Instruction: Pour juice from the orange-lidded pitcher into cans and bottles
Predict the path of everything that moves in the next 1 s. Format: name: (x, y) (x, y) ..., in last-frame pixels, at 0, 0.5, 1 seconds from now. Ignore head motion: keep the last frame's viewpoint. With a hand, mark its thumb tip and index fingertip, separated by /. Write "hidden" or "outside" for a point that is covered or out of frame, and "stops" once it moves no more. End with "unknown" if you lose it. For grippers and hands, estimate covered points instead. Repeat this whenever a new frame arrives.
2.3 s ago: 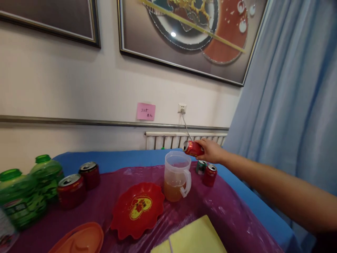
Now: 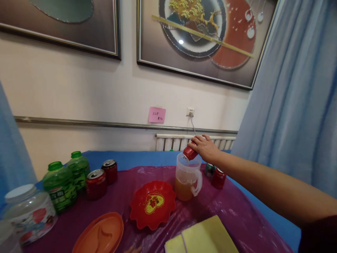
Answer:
right hand: (196, 148)/(189, 146) (194, 149)/(189, 149) (190, 156)/(194, 147)

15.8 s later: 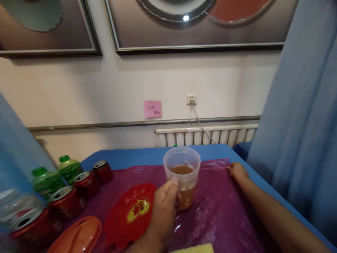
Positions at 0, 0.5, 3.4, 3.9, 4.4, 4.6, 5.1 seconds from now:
clear plastic pitcher: (182, 177) (189, 183) (187, 193) stops
orange pitcher lid: (76, 238) (76, 238) (76, 238) (77, 248) (90, 241) outside (171, 179)
purple plastic sheet: (182, 225) (194, 232) outside stops
left hand: (178, 178)/(176, 200) (180, 185)/(177, 212) (220, 218)/(208, 190) outside outside outside outside/(116, 232)

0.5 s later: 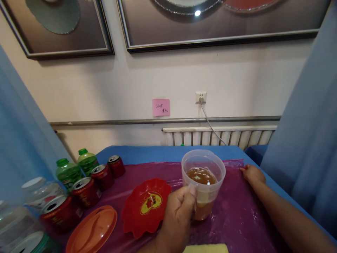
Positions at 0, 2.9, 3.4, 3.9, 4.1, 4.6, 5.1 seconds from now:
clear plastic pitcher: (203, 184) (198, 192) stops
orange pitcher lid: (93, 230) (93, 230) (96, 234) (107, 231) (107, 244) (186, 181) (191, 164)
purple plastic sheet: (203, 231) outside stops
left hand: (196, 186)/(191, 213) (235, 224)/(222, 193) outside/(111, 241) outside outside outside/(137, 231) (135, 236)/(144, 237)

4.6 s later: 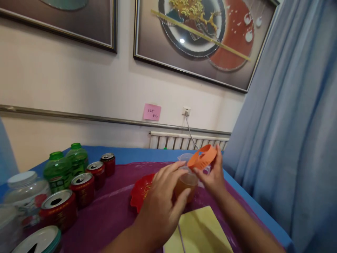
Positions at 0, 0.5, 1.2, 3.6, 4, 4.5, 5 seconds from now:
orange pitcher lid: (202, 157) (191, 156) (192, 159) (191, 162) (190, 159) (195, 162) (195, 162)
left hand: (184, 190)/(189, 175) (153, 212)/(159, 212) (154, 218)/(160, 217) unknown
right hand: (192, 167)/(217, 145) (181, 161)/(184, 149) (181, 160)/(188, 151) (181, 163)/(185, 156) (182, 162)/(186, 155) (216, 224)/(218, 213) (207, 232)/(205, 215)

